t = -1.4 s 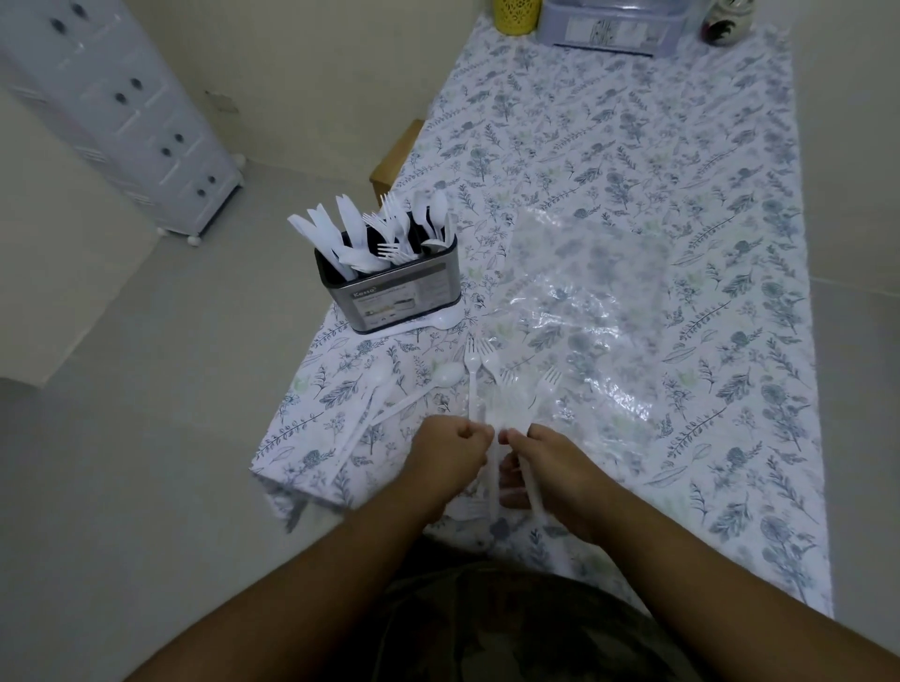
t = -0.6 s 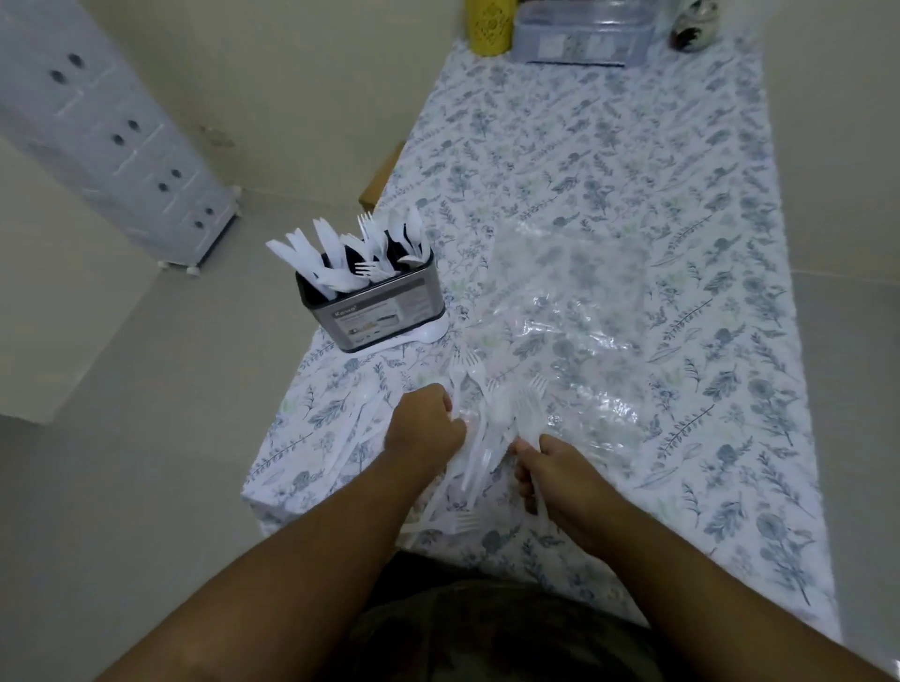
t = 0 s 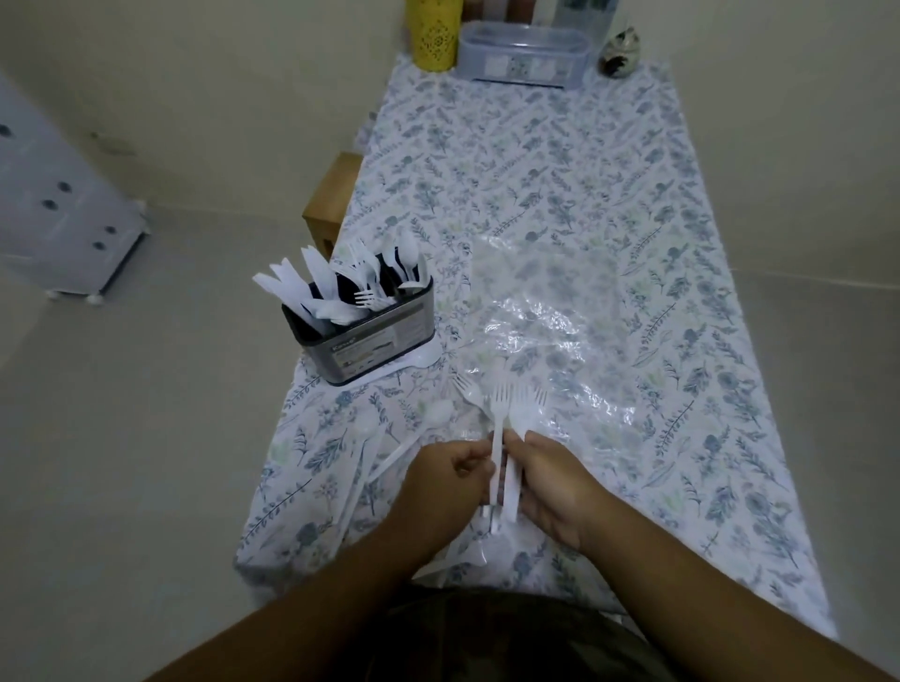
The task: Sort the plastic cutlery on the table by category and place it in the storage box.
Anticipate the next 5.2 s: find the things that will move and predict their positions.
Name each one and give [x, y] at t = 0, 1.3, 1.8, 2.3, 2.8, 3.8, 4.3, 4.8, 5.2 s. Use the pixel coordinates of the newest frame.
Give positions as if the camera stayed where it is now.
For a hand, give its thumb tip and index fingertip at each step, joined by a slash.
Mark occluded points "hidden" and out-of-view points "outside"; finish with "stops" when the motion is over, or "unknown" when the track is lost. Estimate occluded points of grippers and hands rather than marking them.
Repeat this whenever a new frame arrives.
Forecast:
bunch of white plastic forks: [516, 457] [554, 458] [534, 458] [513, 471] [508, 488] [536, 471] [518, 459] [533, 473] [519, 481]
white plastic fork: [475, 398] [479, 408] [512, 455] hidden hidden hidden hidden hidden hidden
white plastic fork: hidden [493, 474] hidden hidden hidden [473, 431] [497, 471] hidden hidden
white plastic fork: [448, 530] [448, 530] [448, 530] [448, 530] [448, 530] [448, 530] [448, 530] [448, 530] [468, 469]
left hand: [485, 463]/[497, 444] [469, 366]/[465, 361] [496, 415]/[497, 407] [487, 415]/[489, 423] [500, 463]/[487, 459] [464, 453]/[467, 442] [497, 472]/[507, 449] [446, 490]/[432, 488] [474, 472]/[466, 465]
right hand: [502, 433]/[482, 450] [531, 442]/[522, 453] [507, 436]/[504, 447] [504, 448]/[481, 472] [496, 477]/[482, 494] [521, 459]/[522, 474] [510, 451]/[497, 455] [506, 465]/[518, 470] [498, 475]/[504, 479]

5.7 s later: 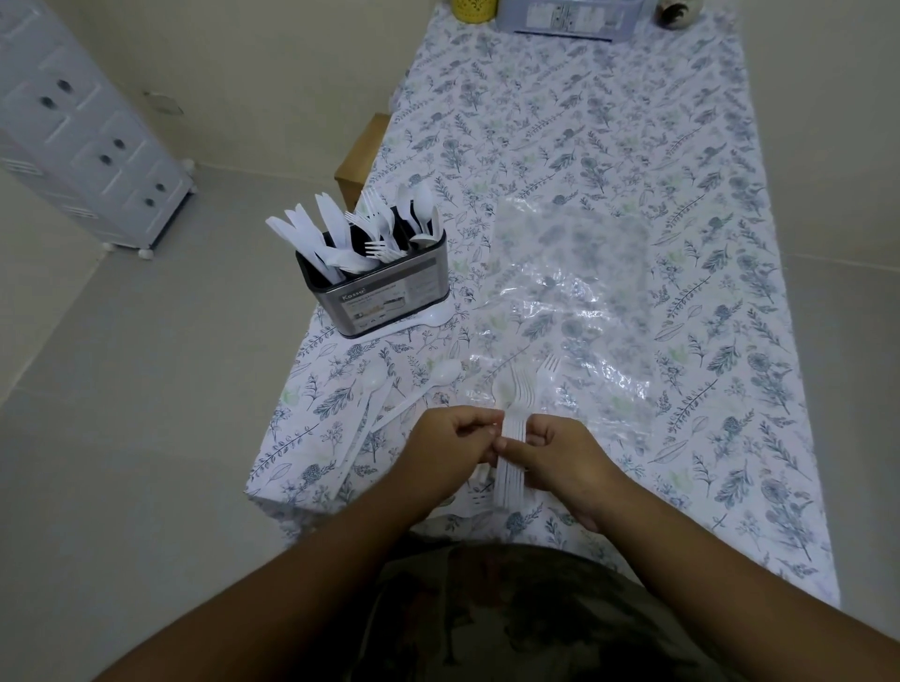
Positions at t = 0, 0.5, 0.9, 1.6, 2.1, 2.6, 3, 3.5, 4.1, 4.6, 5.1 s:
bunch of white plastic forks: [513, 443] [531, 445] [527, 449] [581, 448] [551, 431] [517, 420] [502, 420] [464, 401] [448, 373] [384, 168] [386, 203]
white plastic fork: [461, 508] [461, 490] [514, 449] hidden hidden hidden hidden hidden hidden hidden hidden
white plastic fork: [544, 377] hidden hidden [540, 413] [541, 412] hidden hidden hidden hidden hidden hidden
left hand: [493, 429]/[504, 414] [458, 502]/[458, 485] [515, 424]/[517, 419] [528, 413]/[529, 406] [528, 428]/[538, 403] [494, 419]/[502, 400] [483, 428]/[484, 402] [454, 400]/[454, 389] [432, 371]/[430, 355] [363, 184]/[365, 157] [366, 206]/[364, 203]
right hand: [496, 441]/[500, 446] [513, 441]/[513, 441] [515, 443]/[543, 453] [566, 439]/[566, 436] [546, 422]/[537, 409] [506, 417]/[496, 410] [486, 422]/[477, 419] [457, 399]/[482, 423] [442, 378]/[469, 394] [371, 203]/[381, 192] [375, 230]/[393, 228]

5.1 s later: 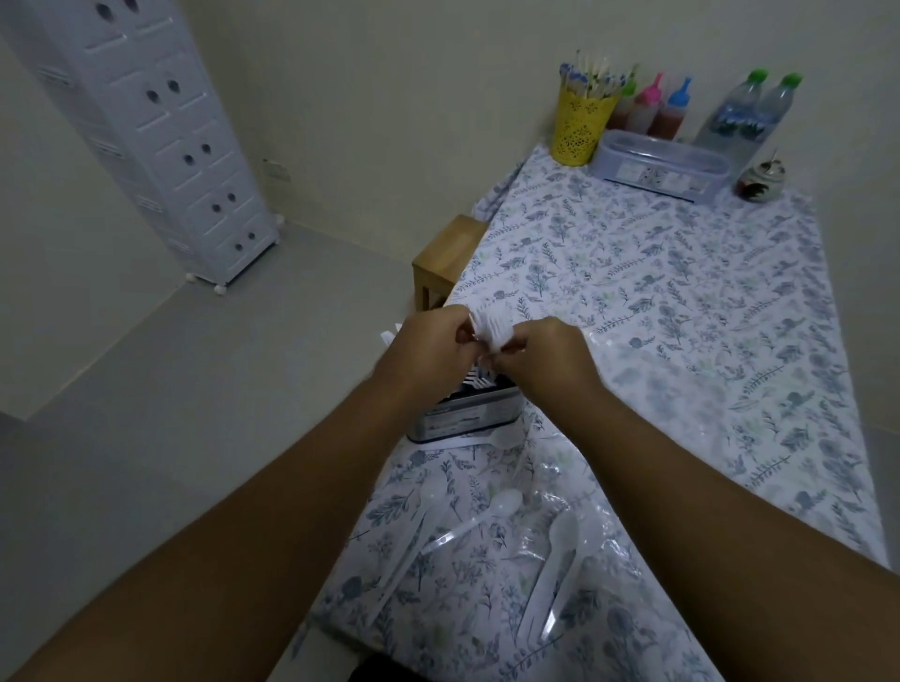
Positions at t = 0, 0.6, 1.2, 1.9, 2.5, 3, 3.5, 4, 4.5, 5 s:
bunch of white plastic forks: [489, 335] [495, 353] [495, 354] [487, 353] stops
white plastic knife: [405, 562] [405, 562] [405, 562] [405, 562] [420, 545] [459, 519] [413, 344] [425, 350] hidden hidden
white plastic spoon: [474, 522] [474, 522] [474, 522] [474, 522] [474, 522] [474, 522] [474, 522] [474, 522] [449, 488] [542, 548]
white plastic spoon: [415, 520] [415, 520] [415, 520] [415, 520] [415, 520] [415, 520] [415, 520] [415, 520] [415, 520] [459, 478]
left hand: [476, 341]/[474, 336] [452, 341]/[464, 317] [469, 349]/[477, 348] [476, 358]/[479, 342] [419, 568]/[408, 557] [425, 540]/[434, 541] [398, 362]/[403, 348] [387, 398]/[389, 397] [410, 511]/[410, 522] [441, 512]/[447, 485]
right hand: [478, 362]/[493, 362] [500, 370]/[498, 329] [519, 351]/[499, 323] [504, 360]/[498, 331] [486, 560]/[474, 545] [476, 537]/[475, 531] [417, 351]/[413, 349] [441, 379]/[446, 347] [502, 527]/[496, 519] [534, 539]/[520, 517]

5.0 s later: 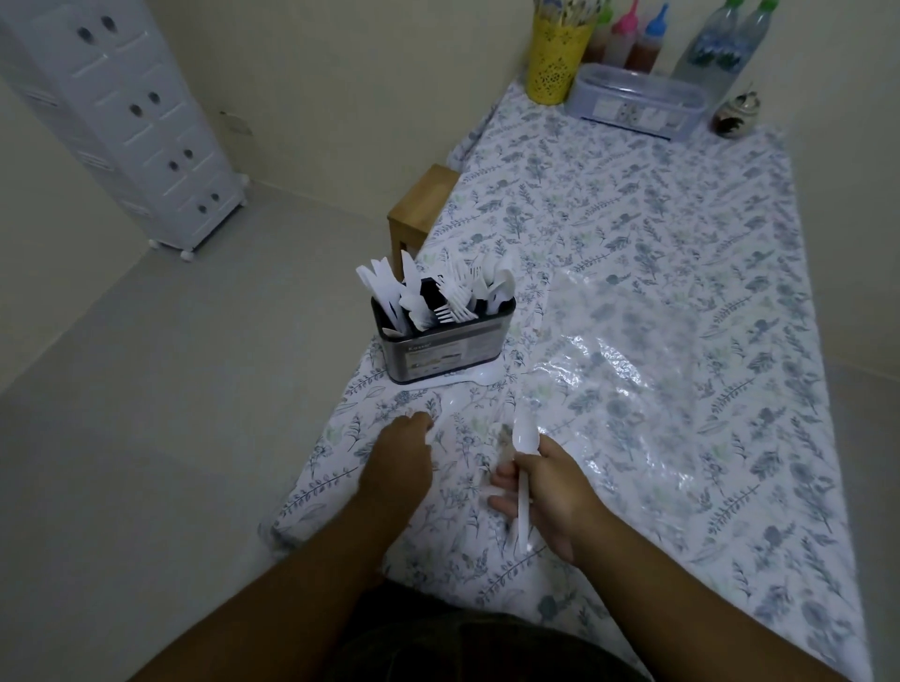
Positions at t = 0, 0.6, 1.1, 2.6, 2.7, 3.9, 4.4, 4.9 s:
white plastic spoon: [458, 377] [458, 377] [496, 415] hidden hidden hidden hidden hidden
bunch of white plastic spoons: hidden [532, 481] [541, 485] [563, 501] [563, 497] [537, 451] [517, 265] [494, 267]
left hand: [427, 445]/[431, 421] [481, 415]/[481, 396] [485, 432]/[483, 416] [580, 501]/[571, 484] [582, 496]/[573, 478] [551, 458]/[556, 475] [515, 263]/[525, 257] [489, 259]/[492, 268]
right hand: [517, 461]/[503, 442] [526, 457]/[514, 448] [538, 459]/[527, 449] [592, 476]/[571, 469] [591, 471]/[569, 463] [562, 450]/[557, 415] [534, 269]/[542, 240] [513, 270]/[512, 259]

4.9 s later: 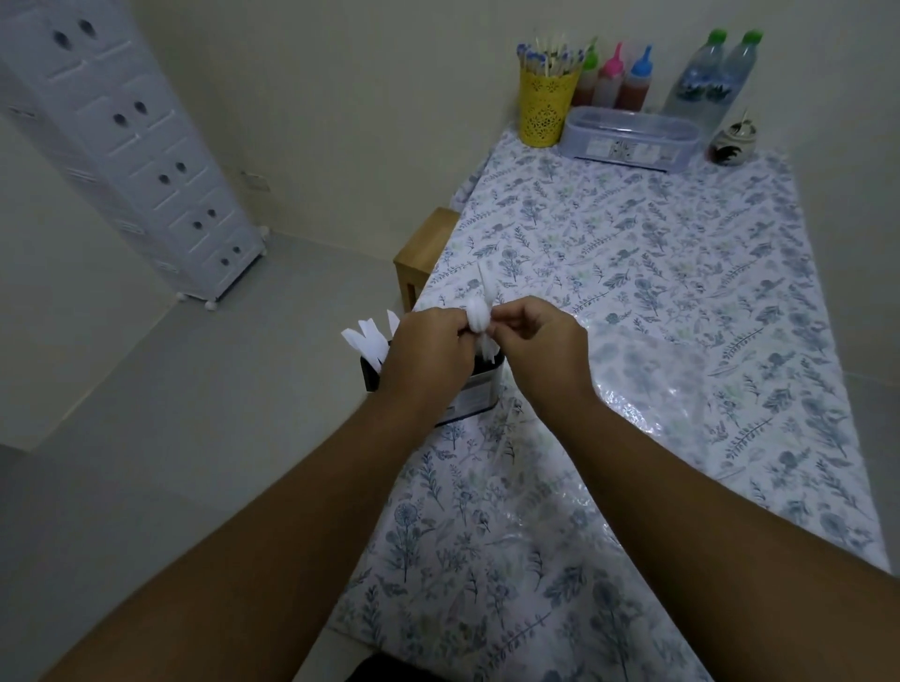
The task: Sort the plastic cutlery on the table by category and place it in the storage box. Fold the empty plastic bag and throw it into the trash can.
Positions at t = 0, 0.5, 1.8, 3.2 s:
bunch of white plastic spoons: [481, 321] [491, 349] [484, 347] hidden
clear plastic bag: [619, 429] [619, 429] [606, 555] outside
left hand: [468, 319]/[474, 326] [480, 343]/[487, 335] [510, 451]/[533, 496] outside
right hand: [494, 328]/[492, 318] [515, 362]/[511, 356] [771, 549]/[699, 551] outside

